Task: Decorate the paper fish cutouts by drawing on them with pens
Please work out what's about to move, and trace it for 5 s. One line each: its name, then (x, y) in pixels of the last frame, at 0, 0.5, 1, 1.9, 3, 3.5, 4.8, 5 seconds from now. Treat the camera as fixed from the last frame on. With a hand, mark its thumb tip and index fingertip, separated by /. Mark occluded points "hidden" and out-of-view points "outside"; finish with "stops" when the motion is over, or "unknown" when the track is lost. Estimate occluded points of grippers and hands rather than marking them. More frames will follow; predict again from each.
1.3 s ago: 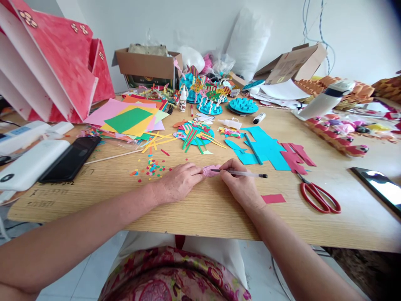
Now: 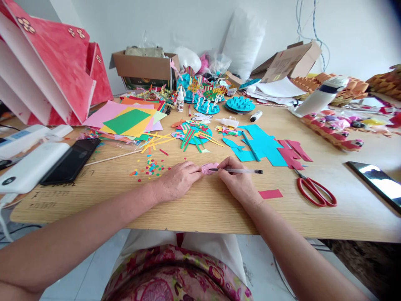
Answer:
clear ballpoint pen with black ends: (236, 171) (236, 170) (237, 171) (237, 170) (238, 171) (238, 170) (246, 166) (245, 168)
right hand: (221, 171)/(221, 171) (221, 171)/(221, 171) (221, 171)/(223, 171) (222, 171)/(222, 172) (223, 172)/(223, 172) (223, 172)/(223, 172) (229, 170)/(229, 171) (228, 170)/(228, 170)

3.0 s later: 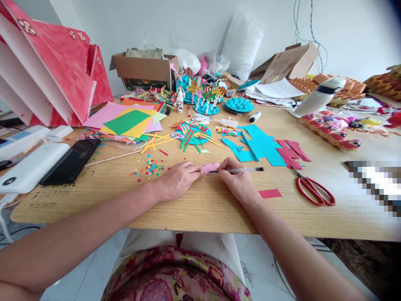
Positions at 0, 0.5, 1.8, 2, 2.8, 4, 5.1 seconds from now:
clear ballpoint pen with black ends: (237, 171) (237, 170) (245, 165) (244, 168) (240, 172) (240, 173) hidden

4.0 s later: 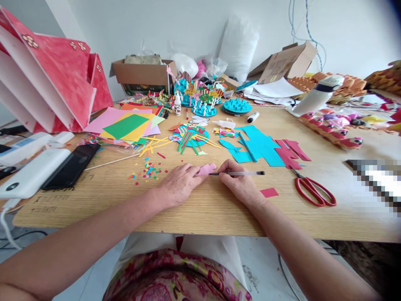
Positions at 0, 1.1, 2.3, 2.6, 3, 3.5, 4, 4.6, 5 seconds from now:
left hand: (197, 181)/(207, 176) (199, 181)/(209, 174) (199, 180)/(212, 171) (199, 180)/(211, 172) (199, 180)/(212, 171) (199, 179)/(214, 170) (200, 180)/(212, 171) stops

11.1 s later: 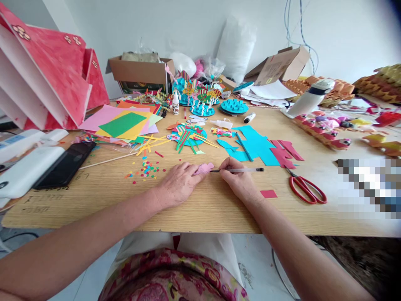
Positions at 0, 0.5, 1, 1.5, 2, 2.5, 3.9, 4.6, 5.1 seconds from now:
clear ballpoint pen with black ends: (237, 171) (238, 170) (239, 170) (238, 170) (238, 169) (238, 170) (238, 161) (232, 169) (231, 170)

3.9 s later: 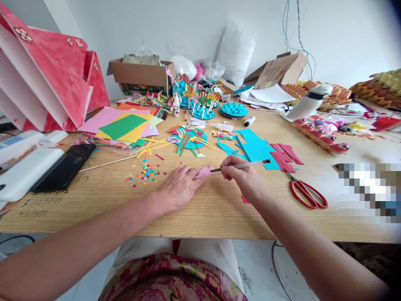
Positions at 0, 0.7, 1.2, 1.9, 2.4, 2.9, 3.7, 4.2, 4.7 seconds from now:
clear ballpoint pen with black ends: (240, 166) (234, 174) (233, 174) (234, 174) (233, 174) (235, 173) (234, 173) (237, 173) (233, 174)
right hand: (226, 172)/(226, 172) (220, 175)/(219, 174) stops

